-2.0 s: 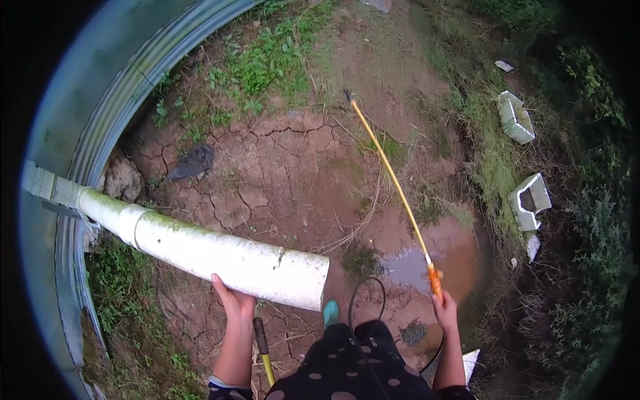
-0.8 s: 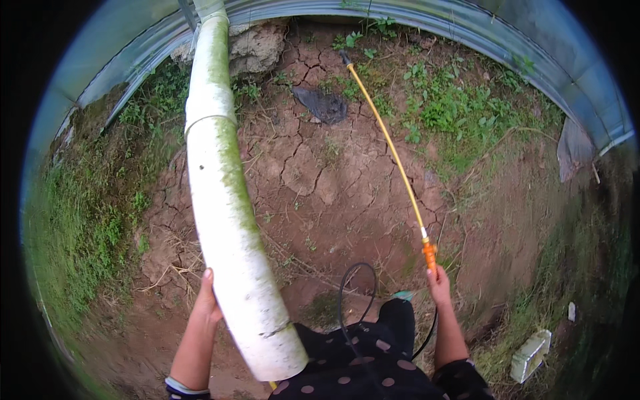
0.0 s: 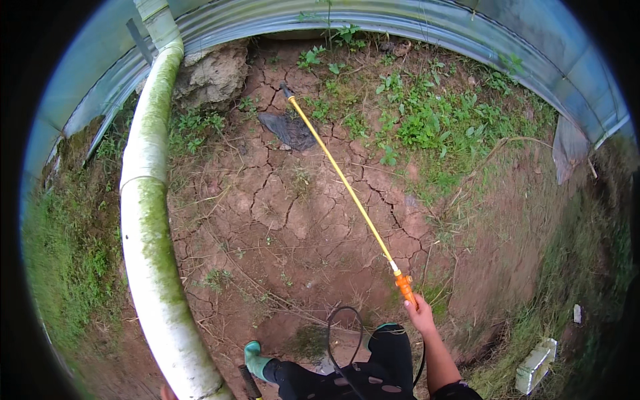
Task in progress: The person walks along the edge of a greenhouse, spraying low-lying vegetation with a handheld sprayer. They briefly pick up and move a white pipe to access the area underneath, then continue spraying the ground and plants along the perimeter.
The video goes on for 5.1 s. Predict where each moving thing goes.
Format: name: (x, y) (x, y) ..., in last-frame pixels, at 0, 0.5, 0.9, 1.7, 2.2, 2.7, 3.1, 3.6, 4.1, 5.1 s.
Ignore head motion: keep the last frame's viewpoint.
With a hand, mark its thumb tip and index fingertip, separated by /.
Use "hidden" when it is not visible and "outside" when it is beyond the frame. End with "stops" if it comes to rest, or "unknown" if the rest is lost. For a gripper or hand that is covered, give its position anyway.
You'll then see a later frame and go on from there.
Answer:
yellow spray wand with orange handle: (354, 196) (396, 200) (418, 166) (409, 133) (510, 176) (526, 246) (517, 250) (535, 202) (561, 167) (564, 159)
white mossy pipe: (149, 245) (156, 209) (143, 206) (143, 130) (208, 52) (208, 52) (208, 52) hidden hidden hidden
yellow pump lever with dark grip: (255, 393) (255, 393) (255, 393) (255, 393) (255, 393) (255, 393) (488, 225) (511, 159) (518, 124) (560, 114)
left hand: outside/(161, 385) (210, 394)/(153, 364) (215, 392)/(154, 363) (219, 392)/(166, 366) (310, 308)/(274, 284) (346, 294)/(323, 280) (484, 156)/(497, 181) (546, 119)/(543, 122) (499, 122)/(493, 124) (543, 118)/(539, 120)
right hand: (406, 303)/(409, 297) (437, 306)/(437, 301) (468, 286)/(465, 281) (479, 246)/(478, 242) (515, 279)/(513, 285) (518, 327)/(515, 333) (512, 327)/(508, 333) (536, 261)/(531, 268) (568, 218)/(565, 223) (579, 192)/(577, 196)

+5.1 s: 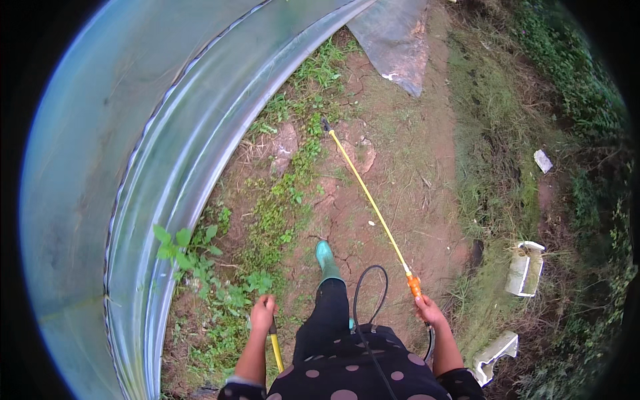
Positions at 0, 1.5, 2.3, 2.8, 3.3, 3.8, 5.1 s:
yellow spray wand with orange handle: (378, 212) (384, 126) (399, 109) (405, 82) (395, 62) (380, 66) (362, 136)
yellow pump lever with dark grip: (274, 336) (389, 35) (389, 35) (389, 35) (290, 82) hidden (251, 160)
left hand: (271, 301)/(271, 302) (427, 165)/(424, 165) (433, 157)/(435, 150) (322, 178)/(323, 174) (248, 206)/(236, 200) (219, 215)/(234, 243) (261, 219)/(263, 226)
right hand: (417, 299)/(416, 306) (430, 202)/(435, 196) (430, 193)/(429, 197) (430, 131)/(427, 138) (416, 102)/(414, 109) (416, 110)/(416, 119) (437, 194)/(441, 207)

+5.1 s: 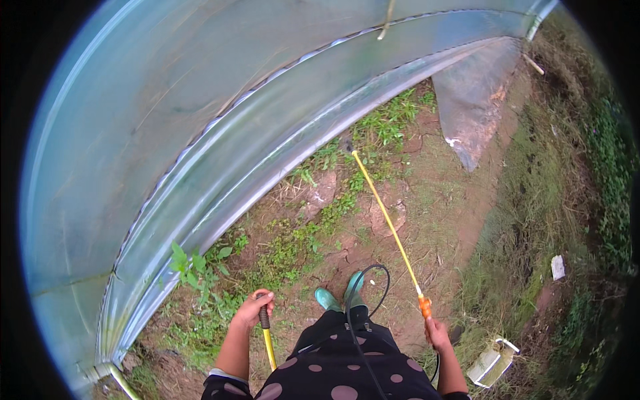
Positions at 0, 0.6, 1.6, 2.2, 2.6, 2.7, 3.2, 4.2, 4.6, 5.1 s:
yellow spray wand with orange handle: (393, 230) (396, 240) (382, 281) (401, 301) (386, 321) (405, 302) (467, 216) (452, 281) (439, 304) (356, 286)
yellow pump lever with dark grip: (266, 330) (237, 351) (262, 330) (215, 394) (254, 339) (259, 335) (270, 333) (285, 325) (279, 327) (186, 376)
left hand: (269, 295)/(269, 297) (262, 306)/(266, 305) (274, 294)/(273, 295) (211, 388)/(226, 396) (268, 302)/(266, 301) (271, 297)/(267, 299) (268, 291)/(267, 297) (275, 286)/(272, 294) (282, 286)/(279, 295) (237, 335)/(245, 337)
right hand: (429, 317)/(427, 329) (432, 336)/(430, 346) (435, 355)/(436, 361) (447, 371)/(452, 369) (452, 367)/(459, 364) (455, 366)/(460, 363) (466, 299)/(470, 300) (460, 365)/(465, 366) (458, 374)/(463, 373) (450, 339)/(456, 332)

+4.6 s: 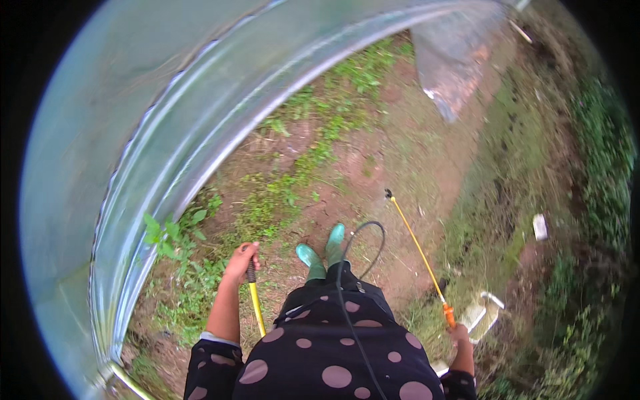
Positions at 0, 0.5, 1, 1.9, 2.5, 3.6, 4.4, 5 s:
yellow spray wand with orange handle: (423, 256) (336, 238) (288, 219) (265, 235) (250, 234) (211, 333) (257, 347) (214, 349)
yellow pump lever with dark grip: (252, 284) (220, 337) (230, 348) outside outside outside (316, 354) outside
left hand: (257, 242)/(255, 252) (214, 301)/(222, 303) (212, 314)/(215, 309) outside outside outside/(268, 398) (281, 359)/(290, 357) outside
right hand: (447, 329)/(451, 329) (437, 292)/(443, 285) (417, 252)/(425, 244) (393, 238)/(397, 227) (356, 225)/(357, 211) (231, 290)/(222, 283) (253, 305)/(246, 300) (228, 306)/(223, 298)

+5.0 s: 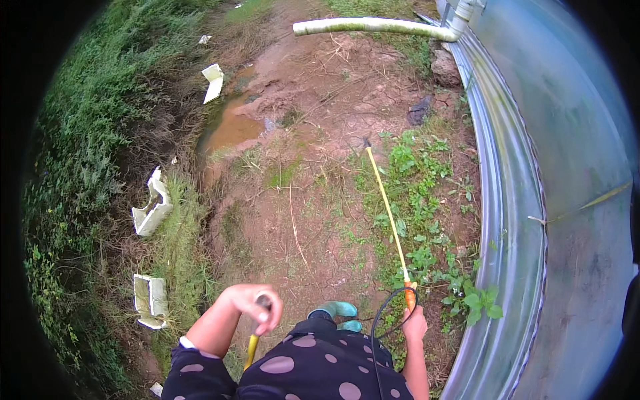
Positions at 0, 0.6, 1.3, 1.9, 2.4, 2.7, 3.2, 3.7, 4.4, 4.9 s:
yellow spray wand with orange handle: (392, 222) (401, 245) (386, 310) (376, 335) (381, 360) (373, 379) outside (367, 336) (365, 256) (425, 220)
yellow pump lever with dark grip: (254, 337) (278, 322) (300, 303) (291, 319) (308, 303) (318, 306) (323, 317) (305, 307) (257, 280) (282, 268)
left hand: (261, 322)/(269, 328) (306, 286)/(307, 280) (330, 279)/(326, 283) (324, 291)/(325, 290) (336, 281)/(326, 282) (350, 287)/(343, 294) (356, 292)/(356, 295) (333, 283)/(324, 284) (271, 253)/(280, 252) (288, 234)/(290, 235)
right hand: (407, 310)/(413, 310) (418, 333)/(422, 338) (398, 393)/(403, 396) outside outside outside outside outside (415, 326)/(423, 327) (454, 304)/(461, 309)

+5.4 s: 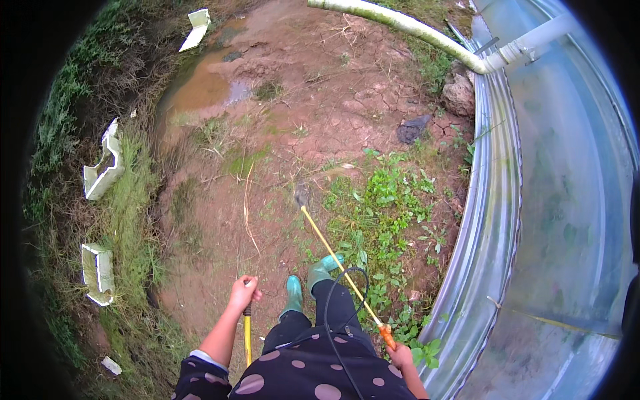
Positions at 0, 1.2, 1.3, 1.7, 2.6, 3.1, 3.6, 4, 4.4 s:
yellow spray wand with orange handle: (344, 272) (409, 220) (412, 214) (455, 184) (475, 243) (497, 218) (465, 186) (469, 159) (453, 124)
yellow pump lever with dark grip: (247, 317) (342, 214) (333, 201) (323, 157) outside (411, 33) (376, 92) (353, 119) (336, 126)
left hand: (255, 278)/(256, 283) (333, 177)/(338, 190) (339, 162)/(340, 167) (339, 132)/(335, 136) outside (405, 33)/(405, 37) (387, 77)/(383, 84) (368, 98)/(362, 107) (353, 103)/(346, 112)
right hand: (388, 349)/(393, 349) (433, 289)/(434, 298) (435, 284)/(435, 293) (465, 245)/(464, 257) (487, 323)/(488, 335) (492, 297)/(491, 306) (471, 251)/(475, 263) (473, 214)/(478, 224) (465, 176)/(469, 186)

